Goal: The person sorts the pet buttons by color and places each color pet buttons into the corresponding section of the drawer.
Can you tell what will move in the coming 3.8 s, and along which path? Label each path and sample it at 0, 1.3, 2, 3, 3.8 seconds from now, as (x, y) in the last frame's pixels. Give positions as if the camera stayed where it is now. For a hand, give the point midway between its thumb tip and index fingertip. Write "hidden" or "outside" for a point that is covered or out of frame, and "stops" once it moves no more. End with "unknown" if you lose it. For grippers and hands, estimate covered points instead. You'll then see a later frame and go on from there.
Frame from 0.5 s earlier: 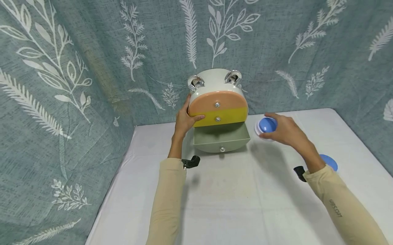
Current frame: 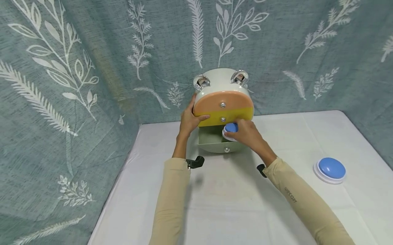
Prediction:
blue pet button with white base: (231, 130) (222, 134) stops
blue pet button with white base: (331, 169) (331, 169) (322, 165) (246, 129) (231, 136)
right hand: (221, 130) (273, 134) (307, 162) (235, 130) (224, 131)

